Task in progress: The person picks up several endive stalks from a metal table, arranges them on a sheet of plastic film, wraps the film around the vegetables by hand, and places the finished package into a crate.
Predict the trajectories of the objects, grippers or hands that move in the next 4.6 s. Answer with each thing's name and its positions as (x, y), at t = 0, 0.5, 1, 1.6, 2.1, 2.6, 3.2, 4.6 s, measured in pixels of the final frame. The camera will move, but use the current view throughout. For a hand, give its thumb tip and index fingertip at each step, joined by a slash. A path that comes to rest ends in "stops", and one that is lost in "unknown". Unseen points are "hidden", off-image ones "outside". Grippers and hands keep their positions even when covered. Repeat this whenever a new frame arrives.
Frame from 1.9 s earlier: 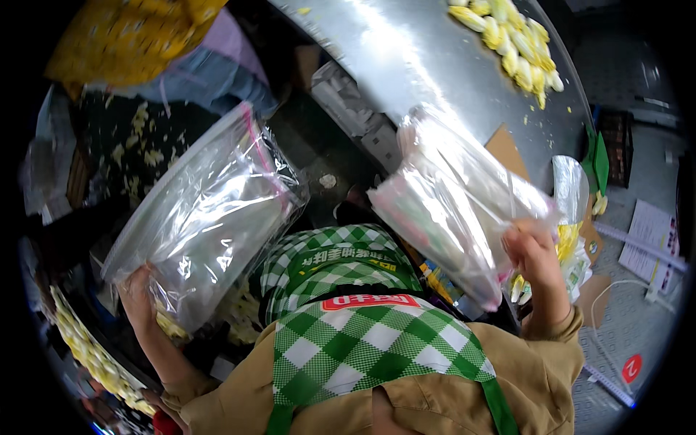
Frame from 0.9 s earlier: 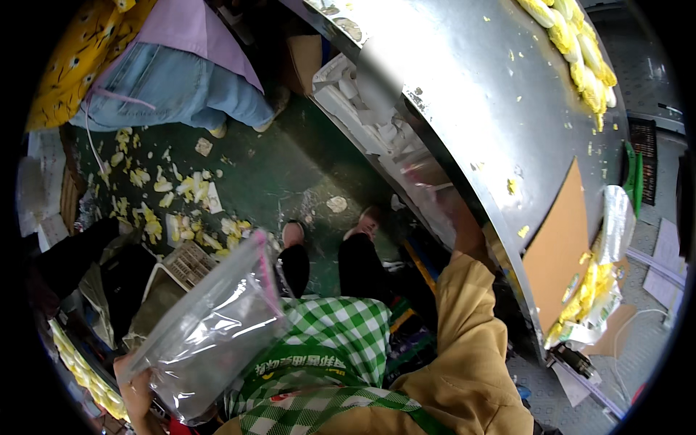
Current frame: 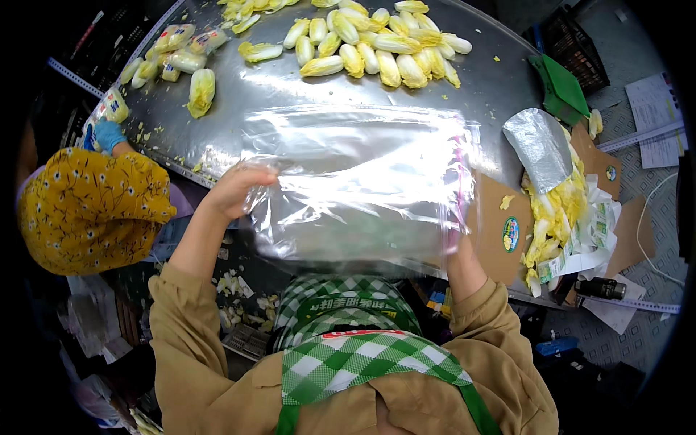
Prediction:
flat stack of clear bags with pink strip: (359, 183) (336, 159) stops
silver foil sheet: (539, 148) (539, 148) (539, 148) (539, 148) (539, 148) (539, 148) (449, 198) (445, 205)
yellow-white endive head: (397, 43) (397, 43) (397, 43) (397, 43) (397, 43) (397, 43) (397, 43) (431, 216)
yellow-white endive head: (411, 71) (411, 71) (411, 71) (411, 71) (411, 71) (411, 71) (411, 71) (429, 203)
left hand: (268, 180)/(272, 181) (285, 138)/(288, 137) (340, 190)/(335, 174) (343, 190)/(337, 182) (339, 178)/(335, 175) (335, 203)/(338, 166) (363, 73)/(368, 49) (409, 222)/(414, 203)
right hand: (470, 191)/(423, 169) (421, 176)/(393, 181) (387, 189)/(396, 194) (377, 182)/(372, 184) (376, 184)/(370, 184) (493, 179)/(507, 164) (442, 256)/(433, 240) (442, 209)/(432, 203)

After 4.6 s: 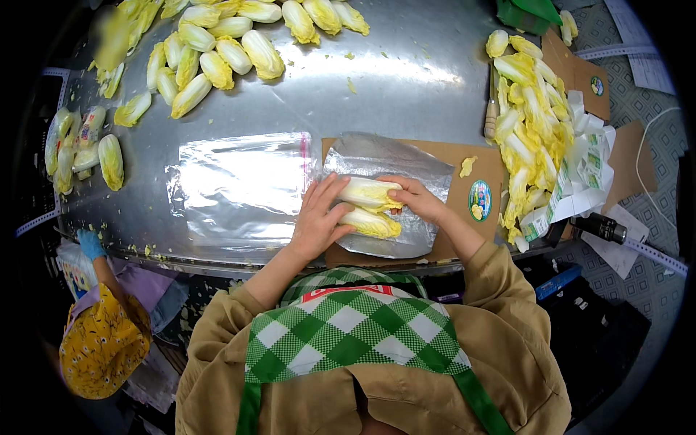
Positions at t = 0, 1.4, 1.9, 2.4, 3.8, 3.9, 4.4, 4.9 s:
silver foil sheet: (386, 194) (386, 194) (386, 194) (386, 194) (388, 193) (385, 192) (377, 199) (344, 221)
yellow-white endive head: (370, 223) (374, 227) (375, 226) (371, 223) hidden hidden (368, 204) (330, 245)
yellow-white endive head: (370, 194) (379, 201) (380, 201) (375, 198) hidden hidden (365, 187) (322, 228)
yellow-white endive head: (300, 22) (300, 22) (342, 74) (371, 170) hidden hidden (360, 173) (308, 215)
left hand: (350, 229)/(347, 210) (356, 235)/(368, 197) (357, 235)/(368, 195) (347, 228)/(361, 196) (367, 223)/(359, 221) (369, 222)/(361, 220) (290, 223)/(275, 218) (283, 223)/(273, 219)
right hand: (388, 194)/(377, 184) (329, 60)/(335, 23) (354, 88)/(344, 63) (391, 183)/(370, 161) (374, 229)/(362, 167) (374, 225)/(361, 167) (380, 234)/(366, 157) (351, 257)/(304, 205)

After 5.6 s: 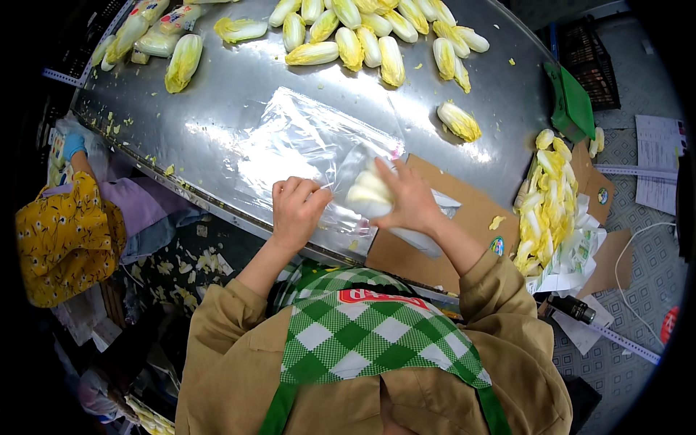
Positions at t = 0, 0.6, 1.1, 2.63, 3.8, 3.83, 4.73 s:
single clear plastic bag: (318, 154) (327, 145) (389, 131) (465, 260) (453, 260) (454, 260) (464, 235)
silver foil sheet: (394, 201) (376, 223) (377, 179) (473, 269) (586, 200) (590, 198) (509, 177)
yellow-white endive head: (370, 207) hidden hidden (451, 259) (436, 251) (436, 251) (433, 222)
yellow-white endive head: (368, 194) hidden hidden hidden (448, 248) (449, 248) (443, 206)
yellow-white endive head: (375, 178) hidden hidden hidden (464, 249) (464, 249) (456, 198)
left hand: (328, 201)/(327, 198) (359, 197)/(361, 191) (355, 200)/(337, 153) (457, 229)/(449, 232) (433, 253)/(420, 253) (432, 254)/(420, 253) (443, 250)/(432, 255)
right hand: (376, 225)/(379, 161) (352, 207)/(370, 152) (367, 168)/(399, 122) (459, 284)/(465, 242) (622, 277)/(624, 263) (631, 272)/(634, 260) (509, 227)/(511, 226)

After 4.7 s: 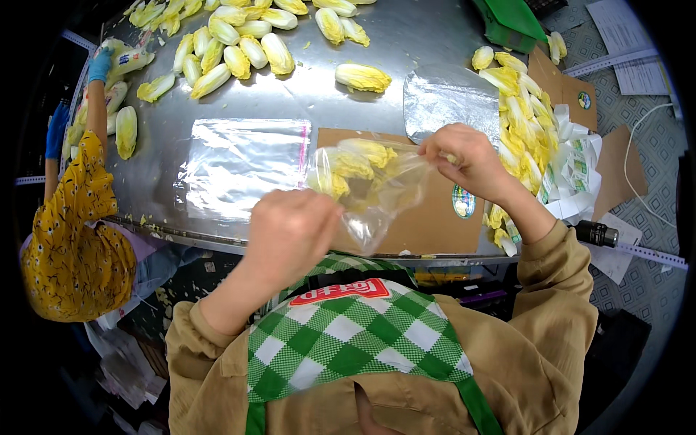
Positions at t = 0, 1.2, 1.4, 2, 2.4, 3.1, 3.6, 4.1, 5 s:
single clear plastic bag: (364, 187) (376, 185) (383, 191) (374, 191) (366, 188) (364, 191) (368, 190) (371, 187) (353, 185)
yellow-white endive head: (328, 185) (349, 198) (343, 197) (343, 197) (334, 206) (331, 205) (337, 206) (334, 204) (322, 208)
yellow-white endive head: (368, 152) (369, 157) (370, 157) (370, 157) (366, 160) (361, 161) (362, 160) (354, 151) (338, 145)
yellow-white endive head: (362, 77) (413, 130) (462, 239) (380, 206) (359, 210) (362, 207) (373, 205) (360, 199) (331, 189)
left hand: (333, 210)/(320, 218) (358, 222)/(356, 217) (393, 262)/(403, 257) (387, 243)/(397, 233) (325, 172)/(322, 164) (316, 168)/(320, 164) (317, 172)/(323, 166) (316, 175)/(317, 158) (308, 176)/(307, 159)
right hand: (439, 160)/(436, 158) (410, 130)/(405, 111) (456, 253)/(456, 214) (382, 226)/(382, 193) (365, 221)/(363, 190) (370, 230)/(367, 198) (384, 225)/(373, 200) (367, 225)/(361, 193) (336, 211)/(331, 180)

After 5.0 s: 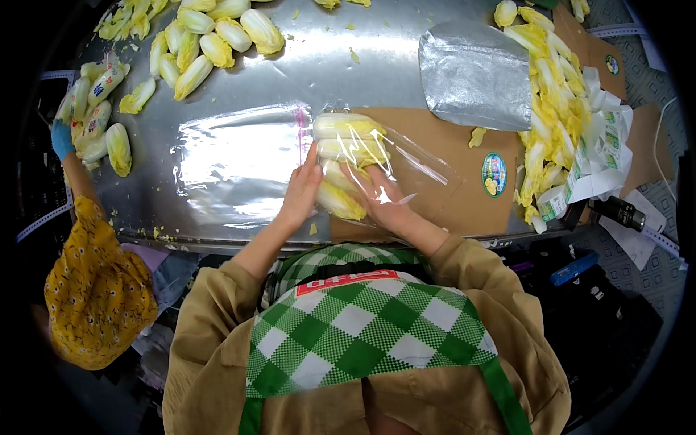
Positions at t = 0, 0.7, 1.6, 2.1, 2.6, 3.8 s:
single clear plastic bag: (370, 169) (359, 158) (349, 154) (346, 149) (346, 148) (357, 167)
yellow-white endive head: (338, 200) (327, 188) (316, 182) (313, 177) (315, 178) (320, 181)
yellow-white endive head: (350, 151) (342, 142) (333, 139) (332, 131) (329, 128) (334, 138)
yellow-white endive head: (348, 126) (342, 117) (335, 113) (335, 107) (336, 106) (346, 119)
yellow-white endive head: (346, 177) (335, 167) (324, 163) (315, 154) (319, 154) (326, 160)
left hand: (318, 165)/(315, 144) (304, 146)/(301, 118) (291, 136)/(300, 112) (288, 133)/(297, 109) (300, 117)/(301, 93) (333, 191)/(337, 140)
right hand: (354, 198)/(345, 166) (350, 188)/(345, 159) (346, 189)/(335, 161) (328, 173)/(316, 148) (356, 156)/(362, 137) (376, 246)/(369, 252)

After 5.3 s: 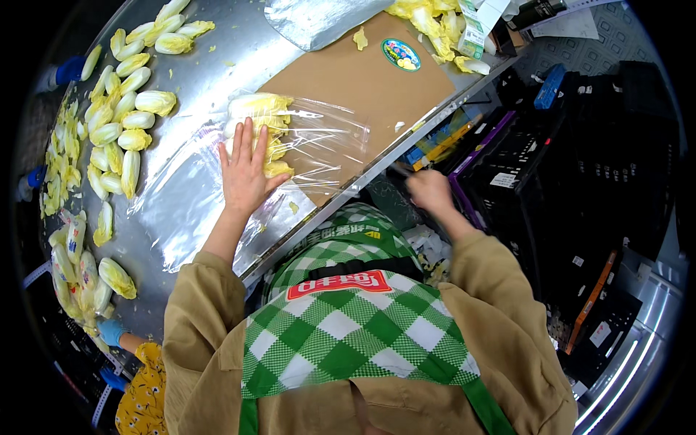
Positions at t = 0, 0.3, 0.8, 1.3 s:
left hand: (283, 177)/(264, 125) (285, 177)/(265, 126) (274, 187)/(242, 162) (290, 196)/(295, 201)
right hand: (411, 186)/(412, 195) (452, 278)/(454, 277) (453, 72)/(421, 60) (316, 102)/(317, 105)

